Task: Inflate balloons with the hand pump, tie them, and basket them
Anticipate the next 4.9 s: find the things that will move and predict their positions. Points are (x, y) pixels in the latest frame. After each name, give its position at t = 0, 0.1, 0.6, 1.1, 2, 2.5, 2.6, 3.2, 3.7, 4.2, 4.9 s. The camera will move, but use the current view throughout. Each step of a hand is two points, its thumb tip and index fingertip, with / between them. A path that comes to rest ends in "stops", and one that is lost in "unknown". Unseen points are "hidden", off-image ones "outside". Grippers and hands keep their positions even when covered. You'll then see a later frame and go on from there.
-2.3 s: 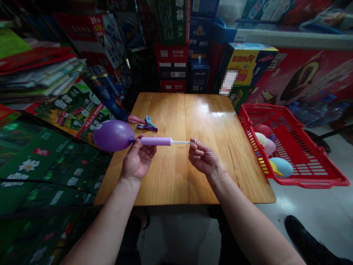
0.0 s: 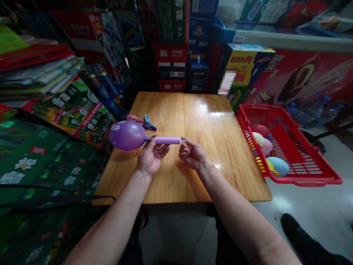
inflated purple flower-print balloon: (127, 135) (133, 136) (115, 145) (30, 204) outside outside (26, 252) (49, 235) (80, 193) (121, 143) (106, 139)
lilac hand pump: (168, 140) (169, 140) (169, 156) (157, 187) (157, 227) (166, 221) (172, 224) (163, 219) (165, 194) (171, 156) (165, 141)
left hand: (156, 139)/(158, 136) (155, 137)/(158, 135) (151, 155)/(154, 149) (128, 193)/(136, 176) (116, 242)/(127, 206) (123, 239)/(132, 204) (137, 240)/(144, 208) (129, 226)/(137, 204) (139, 196)/(144, 183) (156, 149)/(157, 145) (147, 141)/(150, 136)
right hand: (186, 139)/(186, 138) (188, 138)/(188, 137) (195, 154)/(195, 153) (220, 181)/(220, 180) (237, 216)/(234, 208) (223, 212)/(222, 209) (210, 219)/(209, 215) (207, 213)/(208, 210) (202, 190)/(201, 188) (193, 151)/(192, 150) (201, 141)/(201, 140)

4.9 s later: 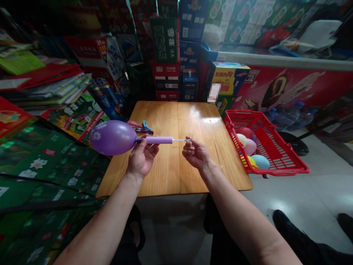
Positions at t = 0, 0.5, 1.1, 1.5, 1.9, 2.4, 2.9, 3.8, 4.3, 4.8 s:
inflated purple flower-print balloon: (114, 138) (117, 139) (123, 137) (120, 138) (121, 140) (119, 137) (115, 134) (107, 136) (106, 141) (106, 140)
right hand: (189, 139)/(189, 138) (185, 141)/(185, 140) (181, 143)/(180, 141) (181, 144)/(180, 142) (180, 146)/(179, 144) (181, 146)/(179, 143) (182, 144)/(181, 142) stops

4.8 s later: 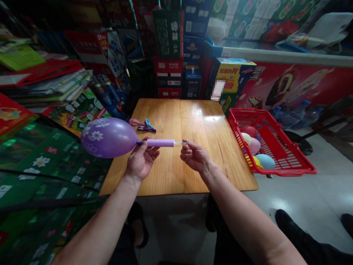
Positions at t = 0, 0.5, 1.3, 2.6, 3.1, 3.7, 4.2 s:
inflated purple flower-print balloon: (109, 138) (110, 136) (85, 137) (96, 138) (130, 136) (124, 138) (117, 140)
lilac hand pump: (161, 143) (160, 144) (173, 142) (151, 145) hidden hidden hidden
left hand: (146, 142)/(147, 137) (145, 141)/(147, 138) (121, 137)/(124, 136) (125, 142)/(128, 141) (152, 146)/(155, 145) (153, 147)/(156, 145) (149, 150)/(153, 146)
right hand: (187, 142)/(187, 140) (184, 144)/(183, 143) (181, 144)/(182, 148) (155, 150)/(155, 152) (151, 148)/(154, 154) (153, 150)/(156, 155) (149, 151)/(151, 159)

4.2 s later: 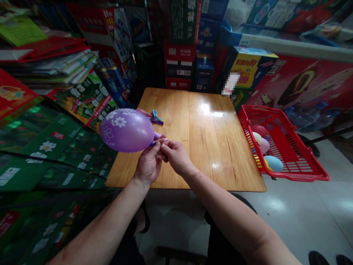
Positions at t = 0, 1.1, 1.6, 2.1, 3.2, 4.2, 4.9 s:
inflated purple flower-print balloon: (127, 130) (125, 160) (112, 167) (122, 184) (170, 173) (174, 172) (174, 183)
left hand: (160, 143)/(163, 139) (150, 167)/(156, 160) (127, 154)/(131, 153) (128, 151)/(134, 153) (177, 145)/(174, 142) (176, 145)/(174, 142) (182, 154)/(182, 153)
right hand: (160, 144)/(162, 152) (151, 160)/(154, 166) (149, 150)/(149, 156) (153, 150)/(152, 150) (178, 148)/(179, 145) (180, 146)/(178, 146) (180, 147)/(187, 151)

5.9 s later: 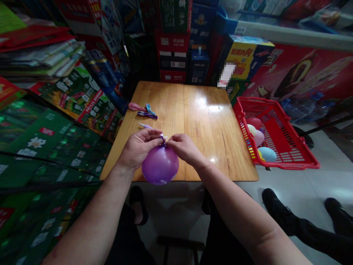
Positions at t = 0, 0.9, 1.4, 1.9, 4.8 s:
inflated purple flower-print balloon: (160, 164) (159, 169) (160, 167) (162, 164) (248, 120)
yellow rubber band: (166, 141) (174, 147) (173, 147) hidden hidden
left hand: (163, 139)/(163, 133) (169, 146)/(172, 140) (170, 144)/(168, 139) (165, 140)/(169, 137) (287, 114)/(280, 105)
right hand: (165, 144)/(170, 149) (170, 144)/(174, 145) (166, 139)/(170, 143) (162, 140)/(163, 143) (292, 131)/(293, 135)

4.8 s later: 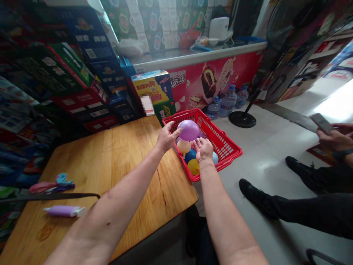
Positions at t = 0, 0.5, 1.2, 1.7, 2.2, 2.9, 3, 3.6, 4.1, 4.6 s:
lilac hand pump: (63, 211) (63, 211) (63, 211) (63, 211) (68, 204) (92, 192) (93, 193) (69, 204) (64, 205) (64, 205)
deflated dark purple balloon: (60, 189) (60, 189) (60, 189) (60, 189) (60, 189) (60, 189) (60, 189) (66, 203) (77, 209) (64, 212)
left hand: (181, 130)/(176, 122) (149, 157)/(146, 150) (28, 239)/(26, 234) (33, 236)/(39, 233) (28, 227)/(38, 223) (73, 198)/(70, 190) (72, 196)/(71, 188) (45, 209)/(47, 207) (53, 222)/(58, 225) (44, 216)/(55, 214)
right hand: (199, 138)/(203, 140) (183, 144)/(186, 143) (113, 179)/(119, 176) (61, 225)/(67, 213) (72, 210)/(77, 208) (98, 196)/(102, 196) (102, 196)/(105, 195) (77, 203)/(81, 200) (67, 214)/(67, 216) (55, 227)/(52, 227)

